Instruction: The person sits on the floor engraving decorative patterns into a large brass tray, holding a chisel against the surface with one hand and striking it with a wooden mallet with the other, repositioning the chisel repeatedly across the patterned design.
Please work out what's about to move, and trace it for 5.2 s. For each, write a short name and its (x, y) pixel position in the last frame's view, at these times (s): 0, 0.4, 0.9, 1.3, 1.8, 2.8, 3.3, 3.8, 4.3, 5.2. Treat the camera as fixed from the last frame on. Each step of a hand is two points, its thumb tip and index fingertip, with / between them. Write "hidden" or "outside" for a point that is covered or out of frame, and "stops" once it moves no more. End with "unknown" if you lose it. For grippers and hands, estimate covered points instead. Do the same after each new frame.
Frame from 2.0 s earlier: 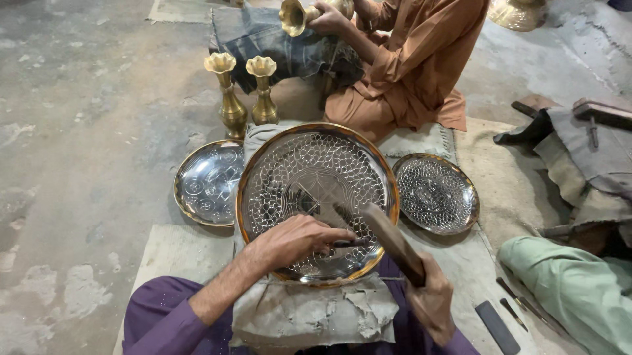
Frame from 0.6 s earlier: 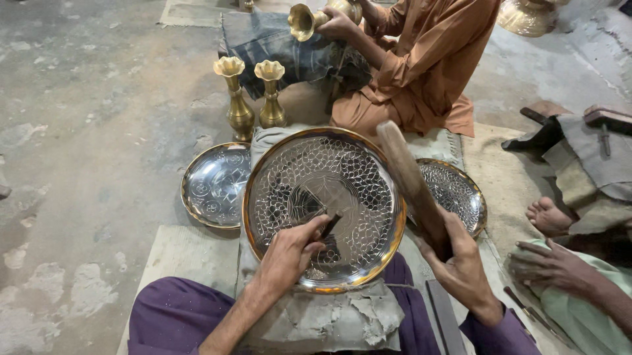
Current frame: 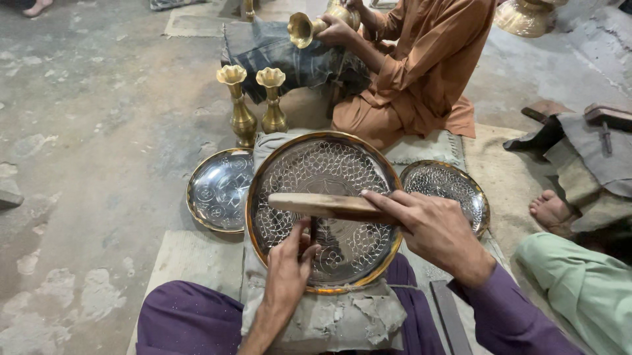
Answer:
wooden mallet stick: (351, 208) (337, 191) (380, 209) (380, 228) (386, 210) (415, 203) (421, 230) (436, 264) (416, 226) (339, 209)
small dark metal chisel: (313, 230) (304, 233) (339, 227) (338, 233) (340, 230) (343, 235) (347, 243) (348, 258) (339, 239) (306, 234)
left hand: (314, 245)/(309, 218) (315, 248)/(302, 221) (330, 248)/(338, 220) (330, 249)/(339, 220) (331, 248)/(341, 218) (332, 252)/(344, 222) (335, 258)/(351, 231) (333, 260)/(357, 249) (326, 256)/(338, 227) (313, 250)/(303, 223)
right hand: (398, 223)/(369, 182) (396, 214)/(365, 174) (419, 253)/(410, 208) (427, 267)/(411, 224) (424, 258)/(417, 214) (413, 252)/(419, 224) (415, 271)/(419, 250) (412, 282)/(424, 269) (409, 267)/(414, 248) (396, 226)/(357, 191)

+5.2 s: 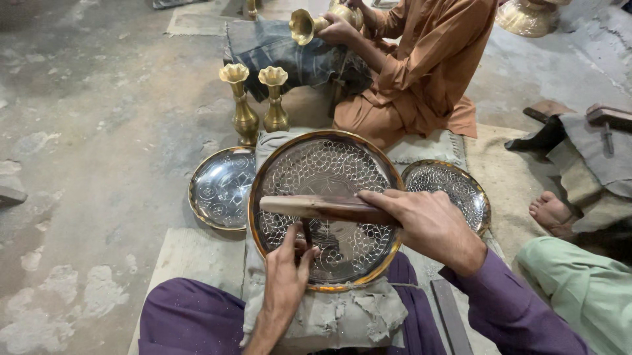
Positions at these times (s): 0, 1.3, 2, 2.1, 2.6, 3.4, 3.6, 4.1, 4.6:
wooden mallet stick: (341, 208) (372, 215) (383, 240) (406, 240) (396, 222) (355, 205) (349, 208) (336, 202) (362, 197)
small dark metal chisel: (307, 233) (333, 231) (346, 246) (348, 249) (338, 238) (317, 231) (313, 232) (307, 234) (323, 235)
left hand: (314, 248)/(304, 221) (328, 253)/(332, 222) (331, 259)/(351, 233) (330, 263)/(349, 238) (328, 257)/(337, 226) (317, 254)/(313, 225) (315, 253)/(306, 224) (314, 255)/(305, 229) (321, 258)/(318, 227)
right hand: (397, 225)/(359, 190) (417, 240)/(400, 206) (421, 277)/(415, 246) (417, 272)/(424, 249) (416, 261)/(419, 226) (398, 226)/(365, 188) (402, 229)/(354, 188) (393, 224)/(348, 186) (407, 229)/(388, 185)

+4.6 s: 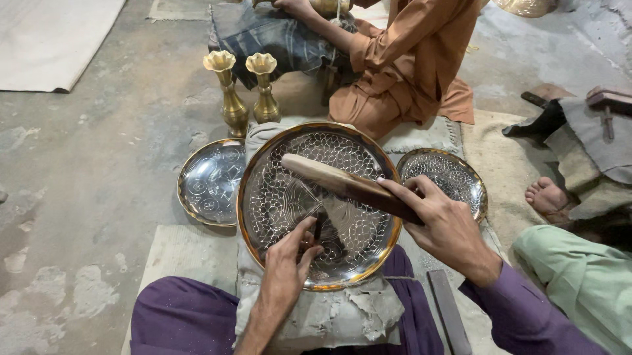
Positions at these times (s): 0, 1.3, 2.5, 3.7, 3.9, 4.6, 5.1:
wooden mallet stick: (357, 189) (373, 222) (372, 259) (285, 274) (398, 241) (399, 228) (385, 217)
small dark metal chisel: (318, 228) (337, 236) (239, 243) (209, 253) (256, 251) (329, 249) (322, 246)
left hand: (317, 251)/(313, 220) (320, 257)/(334, 224) (254, 261)/(236, 235) (229, 270)/(206, 249) (272, 270)/(251, 242) (324, 268)/(330, 239) (319, 263)/(324, 235)
right hand: (404, 221)/(384, 176) (419, 251)/(399, 210) (395, 302)/(391, 265) (319, 334)/(316, 256) (362, 289)/(367, 249) (416, 275)/(422, 232) (428, 258)/(405, 208)

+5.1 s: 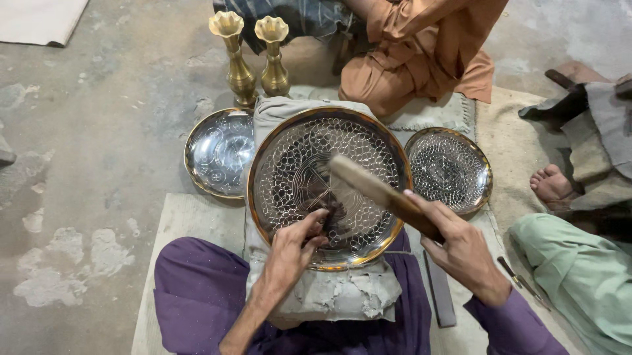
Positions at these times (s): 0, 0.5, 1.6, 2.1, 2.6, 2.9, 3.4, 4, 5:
wooden mallet stick: (388, 197) (356, 183) (367, 187) (384, 196) (385, 197) (396, 192) (407, 234) (472, 106) (382, 187)
small dark metal chisel: (325, 221) (309, 224) (317, 221) (319, 219) (325, 220) (336, 221) (348, 237) (315, 210) (329, 216)
left hand: (321, 236)/(327, 210) (315, 241)/(305, 212) (321, 238)/(315, 209) (320, 237)/(315, 209) (319, 238)/(322, 206) (325, 240)/(334, 212) (320, 251)/(350, 227) (319, 230)/(311, 199) (317, 235)/(327, 207)
right hand: (425, 239)/(409, 191) (405, 217)/(377, 169) (406, 202)/(378, 160) (421, 204)/(392, 172) (418, 211)/(394, 175) (409, 230)/(412, 188) (398, 260)/(415, 228) (432, 171)/(454, 113) (417, 223)/(400, 175)

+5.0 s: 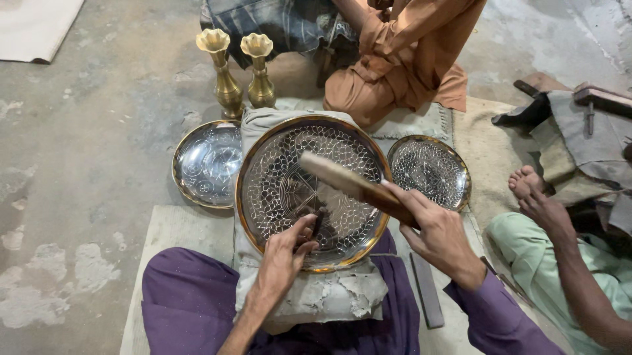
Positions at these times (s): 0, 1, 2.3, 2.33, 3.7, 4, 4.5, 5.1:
wooden mallet stick: (367, 192) (343, 179) (360, 204) (362, 203) (404, 232) (427, 257) (394, 259) (389, 256)
small dark metal chisel: (318, 224) (299, 228) (305, 228) (305, 227) (333, 239) (335, 250) (327, 236) (328, 241)
left hand: (307, 243)/(316, 214) (310, 246)/(297, 219) (310, 246)/(301, 218) (311, 246)/(301, 218) (319, 255)/(334, 227) (320, 262)/(342, 240) (313, 253)/(332, 225) (316, 252)/(335, 231)
right hand: (402, 226)/(384, 180) (381, 211)/(358, 165) (385, 211)/(357, 178) (386, 210)/(360, 177) (407, 264)/(410, 239) (411, 290)/(417, 260) (418, 295)/(415, 254) (412, 285)/(408, 246)

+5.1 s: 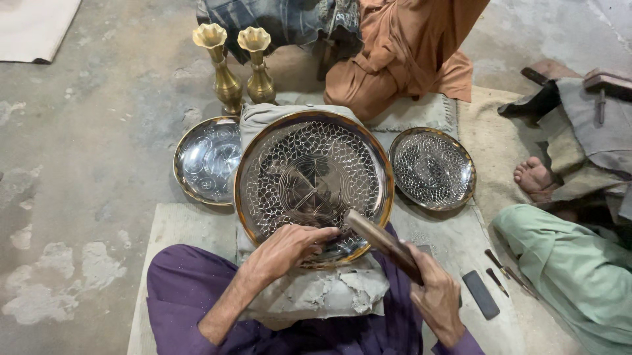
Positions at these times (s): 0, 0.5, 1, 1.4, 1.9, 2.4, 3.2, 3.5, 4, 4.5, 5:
wooden mallet stick: (393, 250) (395, 230) (376, 201) (339, 180) (383, 209) (378, 213) (399, 259) (408, 234) (380, 200) (363, 195) (382, 196)
small dark metal chisel: (331, 237) (325, 227) (306, 221) (292, 227) (314, 220) (320, 225) (332, 238) (309, 225) (310, 222) (298, 232) (295, 230)
left hand: (319, 248)/(337, 226) (312, 240)/(326, 214) (306, 240)/(300, 212) (302, 242)/(288, 218) (313, 244)/(309, 214) (316, 246)/(317, 216) (318, 252)/(335, 228) (314, 243)/(307, 214) (312, 243)/(306, 213) (309, 244)/(299, 223) (312, 242)/(297, 219)
right hand: (416, 279)/(412, 241) (418, 245)/(403, 210) (399, 208)/(362, 171) (383, 212)/(347, 163) (408, 226)/(382, 188) (410, 240)/(389, 198) (420, 287)/(416, 250) (421, 267)/(422, 228) (413, 227)/(392, 184) (385, 206)/(350, 173) (395, 201)/(363, 181)

